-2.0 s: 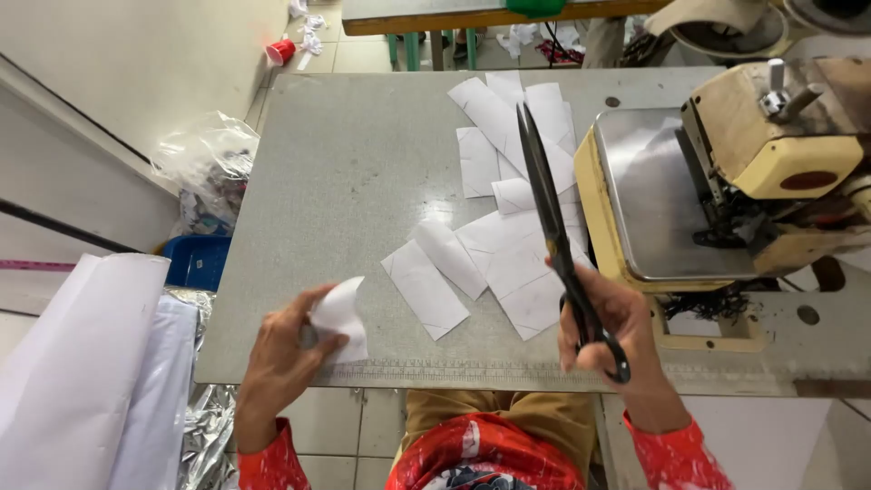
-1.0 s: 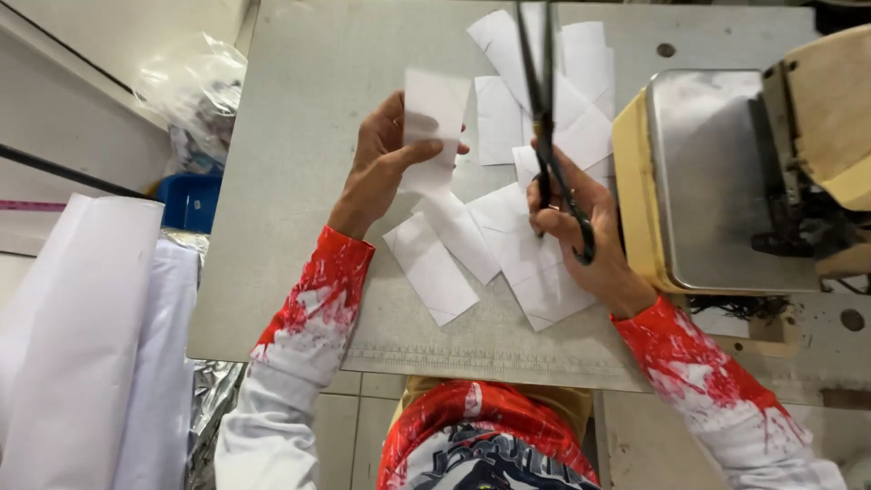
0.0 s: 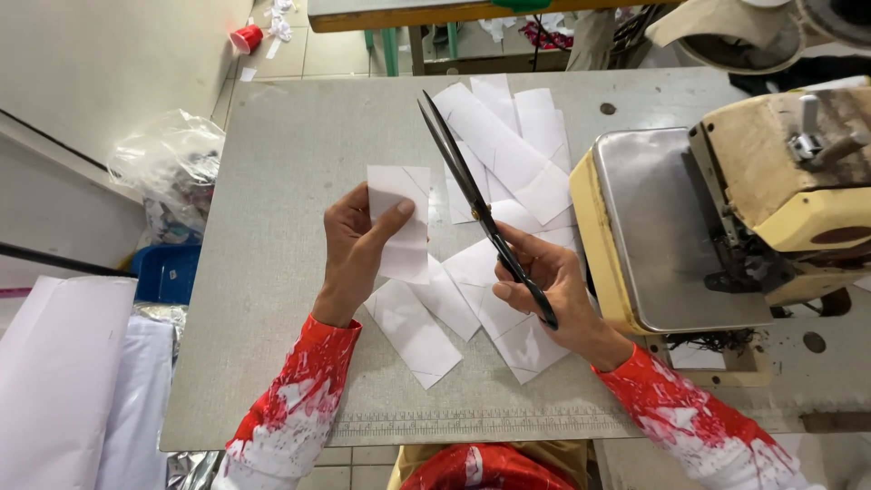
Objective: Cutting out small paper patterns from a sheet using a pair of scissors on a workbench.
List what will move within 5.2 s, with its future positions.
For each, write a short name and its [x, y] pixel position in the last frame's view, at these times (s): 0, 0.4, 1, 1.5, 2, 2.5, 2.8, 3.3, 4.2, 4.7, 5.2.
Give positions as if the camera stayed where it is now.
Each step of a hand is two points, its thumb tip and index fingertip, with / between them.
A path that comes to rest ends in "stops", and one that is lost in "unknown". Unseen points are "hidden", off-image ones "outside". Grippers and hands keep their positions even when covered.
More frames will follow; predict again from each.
large black scissors: [482, 214] [493, 212] [497, 235] [485, 254] stops
white paper pattern piece: [399, 222] [407, 229] [401, 234] [394, 230] [405, 236] [413, 240] stops
left hand: [412, 204]/[406, 200] [417, 205]/[414, 205] [414, 215]/[411, 218] [403, 215]/[402, 217] [415, 222]/[416, 225] [424, 228]/[424, 231] stops
right hand: [494, 288]/[492, 224] [504, 289]/[503, 223] [529, 324]/[501, 235] [519, 344]/[491, 253] [508, 349]/[480, 251] [508, 348]/[480, 250] [507, 344]/[482, 248] [507, 346]/[482, 250] [501, 331]/[479, 243] [499, 326]/[481, 252] [500, 324]/[484, 256]

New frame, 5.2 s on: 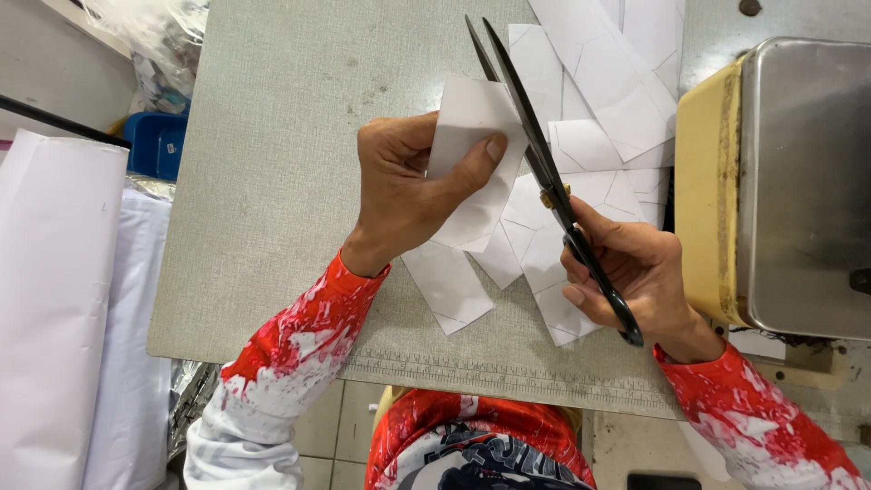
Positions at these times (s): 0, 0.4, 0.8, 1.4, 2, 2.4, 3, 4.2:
large black scissors: [555, 195] [554, 194] [554, 195] [554, 195] [553, 194] [573, 160] [589, 148] [601, 150]
white paper pattern piece: [475, 162] [476, 163] [475, 162] [477, 162] [471, 164] [466, 145] [480, 153] [486, 95]
left hand: [495, 146]/[496, 145] [499, 147]/[500, 145] [493, 146]/[495, 145] [497, 145]/[498, 148] [493, 147]/[488, 150] [489, 116]/[492, 125] [497, 124]/[496, 104] [511, 132]/[459, 30]
right hand: [562, 289]/[560, 198] [561, 286]/[560, 200] [560, 285]/[559, 203] [559, 284]/[559, 204] [559, 280]/[559, 204] [572, 250]/[587, 175] [581, 244]/[599, 168] [589, 244]/[608, 167]

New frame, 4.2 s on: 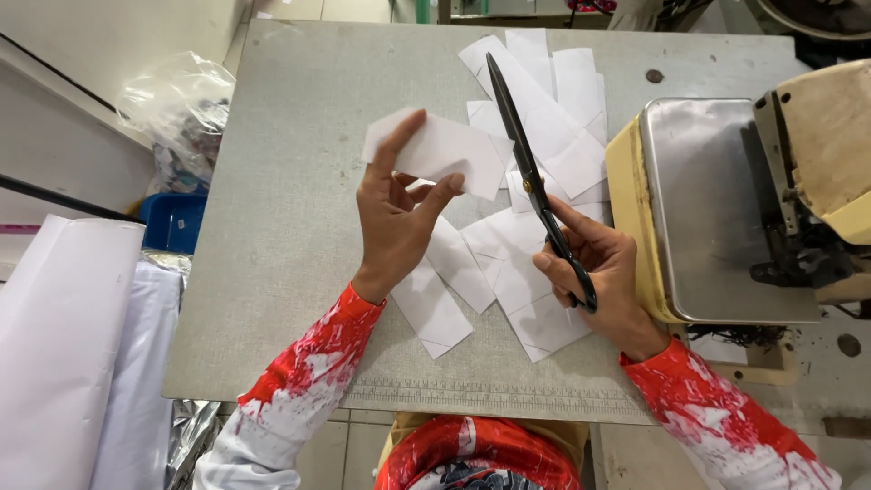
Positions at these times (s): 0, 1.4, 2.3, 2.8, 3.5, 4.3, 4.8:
large black scissors: [533, 185] [519, 209] [524, 203] [508, 216] [503, 231] stops
white paper pattern piece: [438, 151] [450, 200] [411, 140] [367, 139] [369, 154] stops
left hand: [460, 175]/[414, 109] [445, 212]/[465, 204] [439, 171]/[416, 126] [422, 162]/[372, 120] [424, 174]/[400, 145] stops
right hand: [535, 258]/[542, 198] [529, 290]/[529, 221] [531, 281]/[539, 213] [528, 305]/[526, 222] [530, 322]/[521, 232] stops

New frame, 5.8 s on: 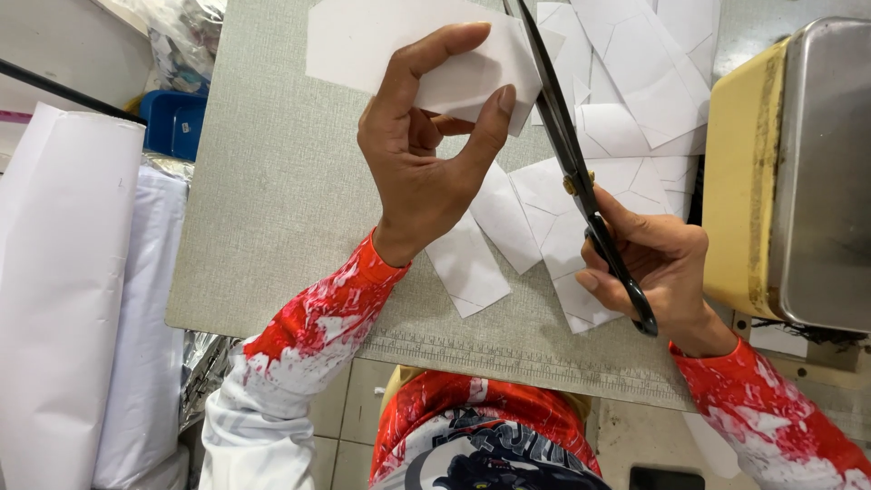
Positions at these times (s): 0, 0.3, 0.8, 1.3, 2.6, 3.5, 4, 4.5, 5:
large black scissors: [578, 182] [578, 183] [579, 181] [577, 182] [577, 185] [611, 146] [636, 134] [670, 128] [650, 132]
white paper pattern piece: [425, 53] [422, 55] [419, 55] [420, 57] [423, 59] [446, 69] [461, 75] stops
longer white paper pattern piece: [505, 216] [505, 216] [505, 216] [505, 216] [505, 216] [505, 216] [505, 216] [509, 228] [562, 120]
left hand: [507, 94]/[475, 38] [507, 97]/[475, 39] [508, 98]/[475, 41] [510, 98]/[477, 43] [512, 98]/[475, 43] [482, 64]/[467, 43] [428, 98]/[392, 29] [506, 200]/[478, 165] [479, 61]/[463, 57]
right hand: [576, 275]/[600, 184] [575, 272]/[598, 184] [575, 267]/[600, 185] [576, 262]/[597, 186] [576, 261]/[595, 191] [593, 225]/[622, 155] [619, 224]/[645, 142] [649, 248]/[667, 137] [634, 240]/[654, 140]

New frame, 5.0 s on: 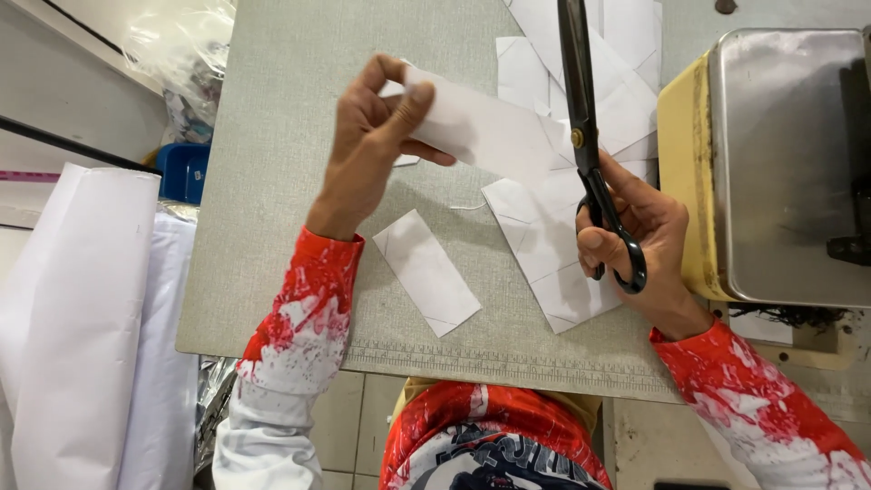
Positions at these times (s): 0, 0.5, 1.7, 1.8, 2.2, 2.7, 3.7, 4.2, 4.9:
large black scissors: [585, 139] [598, 127] [593, 130] [591, 130] [591, 131] [555, 174] [537, 189] stops
longer white paper pattern piece: [487, 133] [560, 194] [551, 179] [550, 178] [472, 134] [374, 106] [362, 112] [371, 113] [373, 116]
left hand: [429, 93]/[418, 91] [521, 214]/[540, 179] [544, 185]/[537, 164] [548, 196]/[545, 173] [502, 156]/[479, 125] [431, 119]/[405, 113] [453, 126]/[428, 91] [460, 130]/[430, 96] [460, 128]/[433, 99]
right hand: [582, 234]/[593, 147] [593, 218]/[606, 143] [577, 217]/[607, 142] [578, 218]/[605, 144] [567, 231]/[602, 144] [582, 286]/[568, 182] [558, 302]/[557, 191] [553, 293]/[558, 189] [553, 292]/[555, 187]

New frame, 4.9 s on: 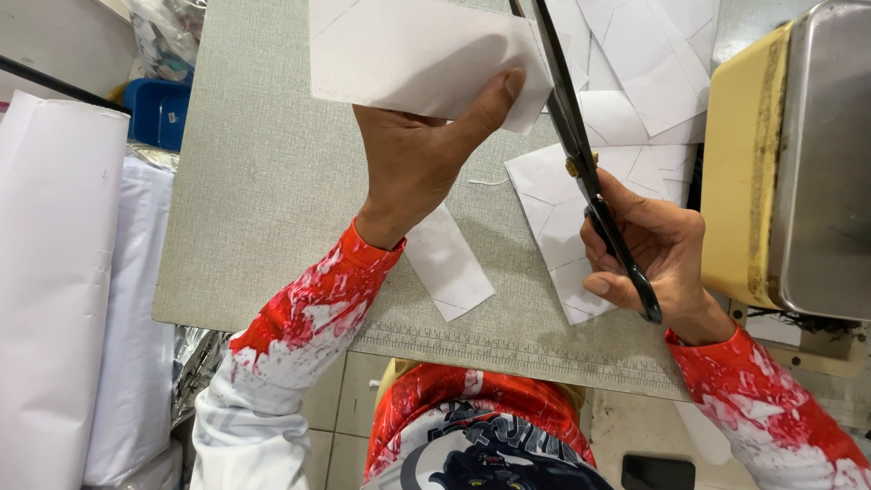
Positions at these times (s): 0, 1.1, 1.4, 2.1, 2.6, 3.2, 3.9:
large black scissors: [581, 163] [579, 161] [581, 162] [582, 163] [583, 163] [580, 164] [609, 127]
longer white paper pattern piece: [430, 56] [429, 60] [427, 59] [426, 59] [426, 59] [421, 57] [408, 47]
left hand: [515, 85]/[483, 44] [517, 85]/[482, 45] [520, 88]/[484, 47] [518, 89]/[482, 47] [517, 87]/[487, 48] [512, 89]/[473, 40] [481, 87]/[423, 50]
right hand: [587, 285]/[602, 166] [576, 265]/[601, 165] [575, 261]/[602, 167] [580, 256]/[602, 169] [578, 253]/[604, 167] [575, 249]/[600, 168] [590, 217]/[618, 138]

